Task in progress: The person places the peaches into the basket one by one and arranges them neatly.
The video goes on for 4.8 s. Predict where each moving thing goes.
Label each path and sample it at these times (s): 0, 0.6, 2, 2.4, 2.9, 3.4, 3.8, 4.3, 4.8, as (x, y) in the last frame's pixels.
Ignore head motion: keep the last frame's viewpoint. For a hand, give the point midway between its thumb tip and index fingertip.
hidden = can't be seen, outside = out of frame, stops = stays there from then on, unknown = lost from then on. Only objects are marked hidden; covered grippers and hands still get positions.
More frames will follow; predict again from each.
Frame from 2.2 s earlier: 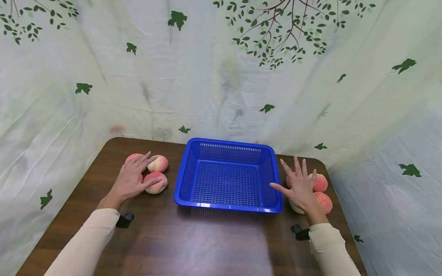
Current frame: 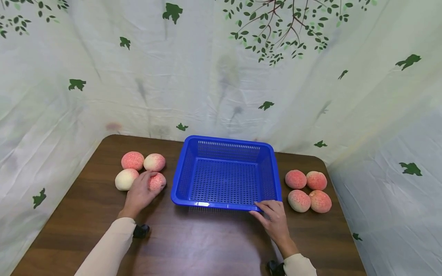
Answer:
pink and cream peach: (156, 182) (153, 184) (197, 147) (205, 150) (206, 157) (206, 162) stops
left hand: (154, 179) (149, 181) (193, 143) (200, 147) (201, 153) (201, 157) (200, 155) (201, 153) (191, 140)

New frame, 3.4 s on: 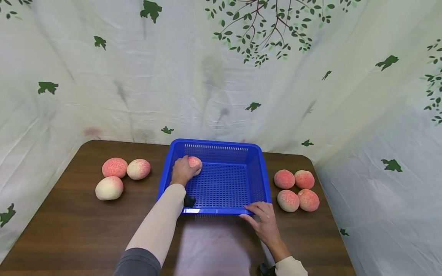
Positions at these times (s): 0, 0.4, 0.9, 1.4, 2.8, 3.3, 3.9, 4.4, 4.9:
pale cream peach with pink blush: (109, 189) (109, 189) (109, 189) (109, 189) (109, 188) (108, 188) (110, 188) (108, 184) (116, 173)
left hand: (188, 161) (187, 158) (188, 157) (176, 144) (101, 179) (103, 184) (102, 184) (101, 180) (111, 168)

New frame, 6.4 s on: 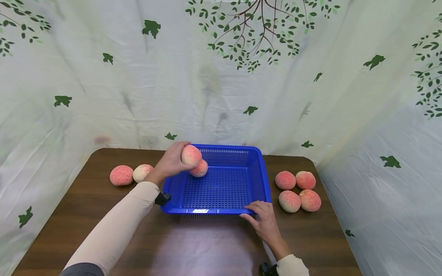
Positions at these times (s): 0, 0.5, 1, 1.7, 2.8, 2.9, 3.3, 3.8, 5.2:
pale cream peach with pink blush: (191, 156) (212, 159) (218, 160) (217, 164) (220, 168) (222, 168) (226, 174) stops
left hand: (187, 154) (209, 158) (214, 159) (213, 164) (211, 164) (210, 164) (194, 154) (159, 146) (117, 171)

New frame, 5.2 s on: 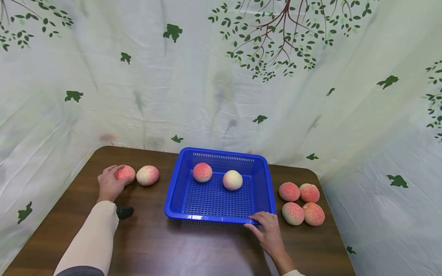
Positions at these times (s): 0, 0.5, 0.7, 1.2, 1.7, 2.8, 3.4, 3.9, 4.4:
reddish pink peach: (124, 175) (121, 176) (121, 177) (121, 178) (117, 175) (161, 155) (204, 160) (231, 171) (246, 177)
left hand: (122, 171) (116, 173) (115, 174) (116, 175) (112, 173) (159, 153) (201, 162) (227, 171) (241, 177)

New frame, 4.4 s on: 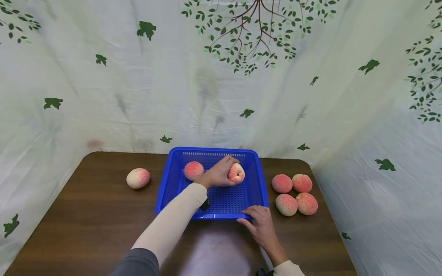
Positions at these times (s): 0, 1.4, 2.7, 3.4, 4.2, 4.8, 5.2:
left hand: (231, 173) (232, 178) (233, 171) (220, 158) (150, 148) (128, 169) (130, 176)

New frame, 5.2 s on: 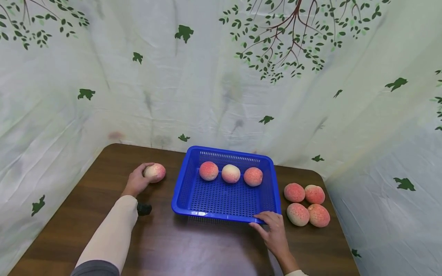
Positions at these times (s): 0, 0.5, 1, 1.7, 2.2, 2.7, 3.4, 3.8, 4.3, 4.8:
pink and cream peach: (155, 172) (156, 175) (152, 174) (174, 162) (200, 171) (207, 173) (209, 177) (205, 179) (203, 180) (203, 183)
left hand: (150, 170) (151, 171) (148, 171) (173, 161) (198, 172) (203, 172) (204, 172) (200, 175) (197, 177) (196, 179)

